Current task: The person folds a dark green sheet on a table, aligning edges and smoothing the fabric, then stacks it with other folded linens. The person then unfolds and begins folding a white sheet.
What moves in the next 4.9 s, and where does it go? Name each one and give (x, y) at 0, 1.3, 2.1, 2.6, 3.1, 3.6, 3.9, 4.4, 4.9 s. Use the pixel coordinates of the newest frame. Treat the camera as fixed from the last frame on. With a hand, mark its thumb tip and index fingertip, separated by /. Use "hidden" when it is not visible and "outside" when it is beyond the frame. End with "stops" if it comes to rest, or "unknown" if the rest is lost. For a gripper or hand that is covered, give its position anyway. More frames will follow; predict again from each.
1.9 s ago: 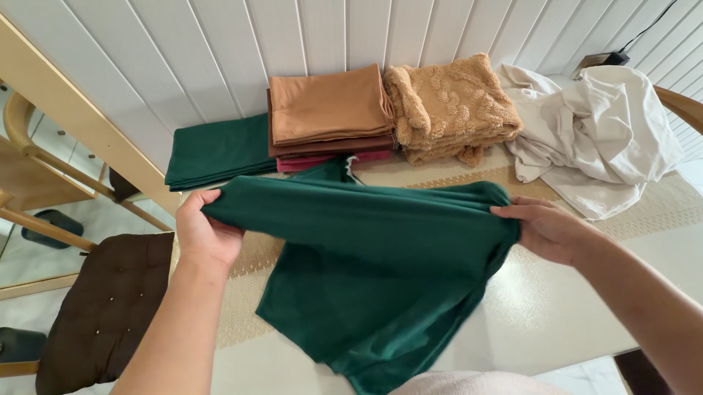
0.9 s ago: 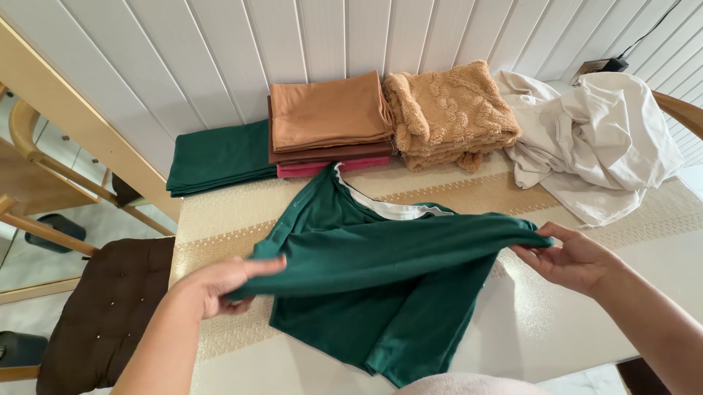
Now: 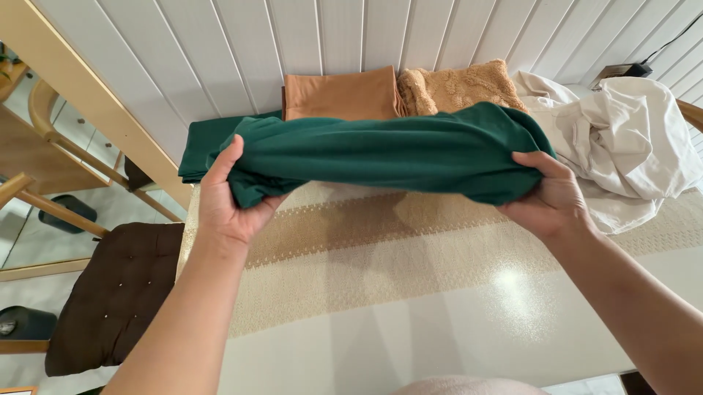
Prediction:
dark green sheet with white elastic edge: (384, 154) (376, 285) (399, 289) (400, 296) (391, 290) (394, 291) (393, 289) (382, 288) (383, 284)
left hand: (240, 144)/(261, 143) (275, 232)/(275, 222) (349, 295)/(336, 287) (275, 304)/(269, 297) (278, 346)/(269, 340) (258, 303)/(246, 302) (242, 321)/(231, 328) (275, 205)/(266, 210) (321, 328)/(293, 312)
right hand: (518, 159)/(502, 142) (503, 235)/(498, 232) (440, 263)/(446, 233) (361, 244)/(370, 234) (303, 174)/(293, 180) (422, 218)/(427, 196) (450, 227)/(464, 199) (444, 218)/(459, 190) (484, 340)/(493, 305)

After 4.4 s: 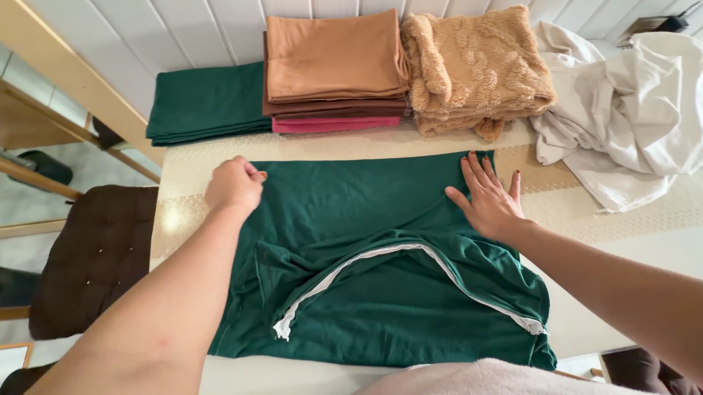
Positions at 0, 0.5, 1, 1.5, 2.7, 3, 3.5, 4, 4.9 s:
left hand: (261, 173)/(251, 179) (312, 312)/(282, 294) (233, 141)/(242, 162) (249, 181)/(253, 182) (244, 210)/(223, 222) (256, 307)/(234, 311) (257, 319)/(246, 320) (206, 317)/(188, 317) (228, 189)/(231, 186)
right hand: (449, 190)/(469, 159) (486, 324)/(498, 288) (515, 127)/(502, 142) (506, 159)/(501, 157) (499, 170)/(517, 155) (465, 262)/(477, 222) (463, 264)/(474, 225) (478, 240)/(482, 221) (497, 175)/(501, 171)

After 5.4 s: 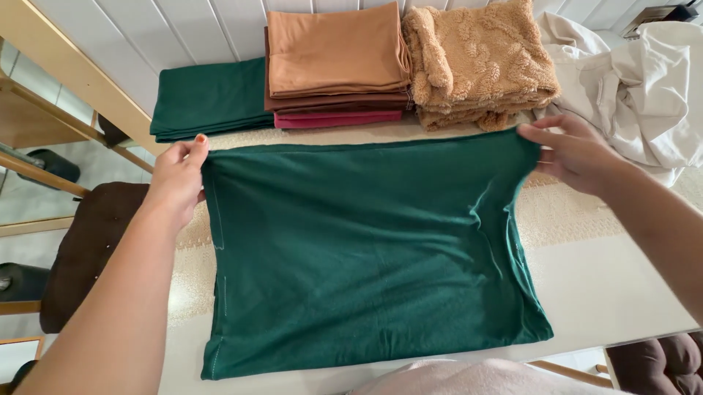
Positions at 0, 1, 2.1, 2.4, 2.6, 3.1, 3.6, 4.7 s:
dark green sheet with white elastic edge: (368, 252) (371, 251) (367, 230) (373, 238) (373, 244) (376, 234) (382, 184) (378, 262)
left hand: (201, 138)/(210, 152) (279, 201)/(267, 175) (325, 249)/(309, 211) (265, 264)/(248, 242) (242, 288)/(205, 294) (247, 263)/(257, 269) (199, 164)/(223, 181) (251, 343)/(237, 339)
right hand: (527, 131)/(535, 126) (454, 180)/(463, 156) (534, 234)/(542, 240) (515, 250)/(536, 258) (501, 262)/(527, 276) (521, 212)/(502, 218) (561, 110)/(533, 121) (515, 294)/(518, 291)

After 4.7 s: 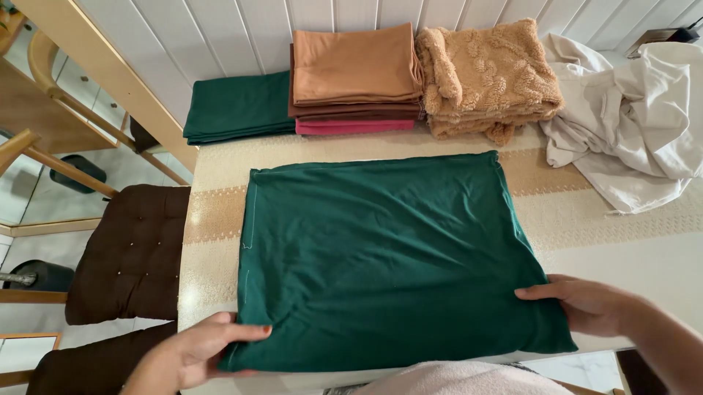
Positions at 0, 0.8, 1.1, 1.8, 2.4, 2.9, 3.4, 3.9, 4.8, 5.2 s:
dark green sheet with white elastic edge: (387, 261) (380, 242) (371, 235) (378, 239) (380, 247) (368, 245) (366, 238) (361, 237) (368, 234) (370, 235)
left hand: (265, 327)/(250, 326) (304, 185)/(291, 158) (301, 222)/(284, 192) (263, 316)/(250, 322) (215, 252)/(219, 242) (238, 170)/(240, 162) (247, 166)/(242, 156) (230, 157)/(230, 157) (244, 145)/(224, 134) (295, 220)/(271, 191)
right hand: (519, 292)/(522, 292) (437, 176)/(453, 146) (451, 227)/(462, 193) (459, 241)/(471, 206) (455, 250)/(469, 212) (353, 308)/(333, 269) (354, 306)/(333, 267) (356, 320)/(332, 273) (442, 163)/(458, 136) (444, 194)/(454, 164)

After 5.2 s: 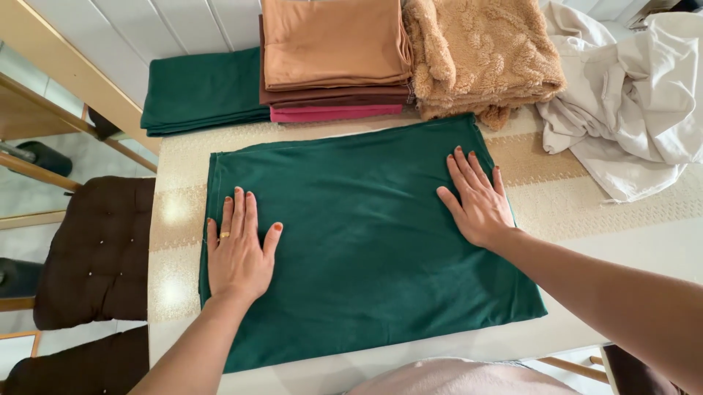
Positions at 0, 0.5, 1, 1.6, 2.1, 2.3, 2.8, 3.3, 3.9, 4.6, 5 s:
left hand: (276, 225)/(247, 193) (389, 241)/(385, 195) (457, 269)/(463, 223) (461, 271)/(466, 223) (322, 282)/(298, 238) (275, 295)/(251, 253) (219, 280)/(196, 271) (270, 297)/(237, 264) (319, 223)/(300, 183) (261, 190)/(236, 161) (223, 247)/(198, 254)
right hand: (439, 191)/(450, 156) (503, 231)/(517, 225) (512, 272)/(529, 274) (526, 289)/(547, 285) (463, 271)/(472, 228) (476, 265)/(491, 222) (474, 259)/(494, 220) (475, 269)/(495, 227) (411, 286)/(412, 238) (422, 177)/(431, 142) (346, 232)/(347, 189)

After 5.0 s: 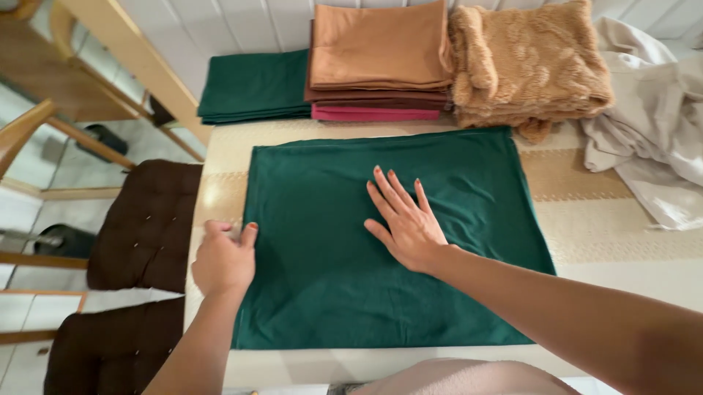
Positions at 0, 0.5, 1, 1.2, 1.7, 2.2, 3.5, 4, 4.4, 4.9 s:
dark green sheet with white elastic edge: (390, 241) (390, 249) (457, 244) (472, 245) (430, 238) (398, 240) (393, 240) (385, 244) (392, 226) (391, 234)
left hand: (252, 228)/(228, 232) (291, 226)/(272, 213) (528, 205)/(513, 165) (417, 172)/(438, 136) (322, 219)/(324, 196) (284, 229)/(280, 204) (309, 203)/(283, 167) (316, 224)/(324, 201) (308, 151)/(308, 148) (316, 161)/(311, 166)
right hand: (369, 226)/(373, 185) (408, 197)/(403, 186) (553, 177)/(487, 194) (515, 197)/(500, 199) (450, 197)/(456, 179) (426, 205)/(428, 199) (460, 202)/(466, 189) (481, 204)/(479, 195) (518, 187)/(503, 195) (487, 205)/(502, 201)

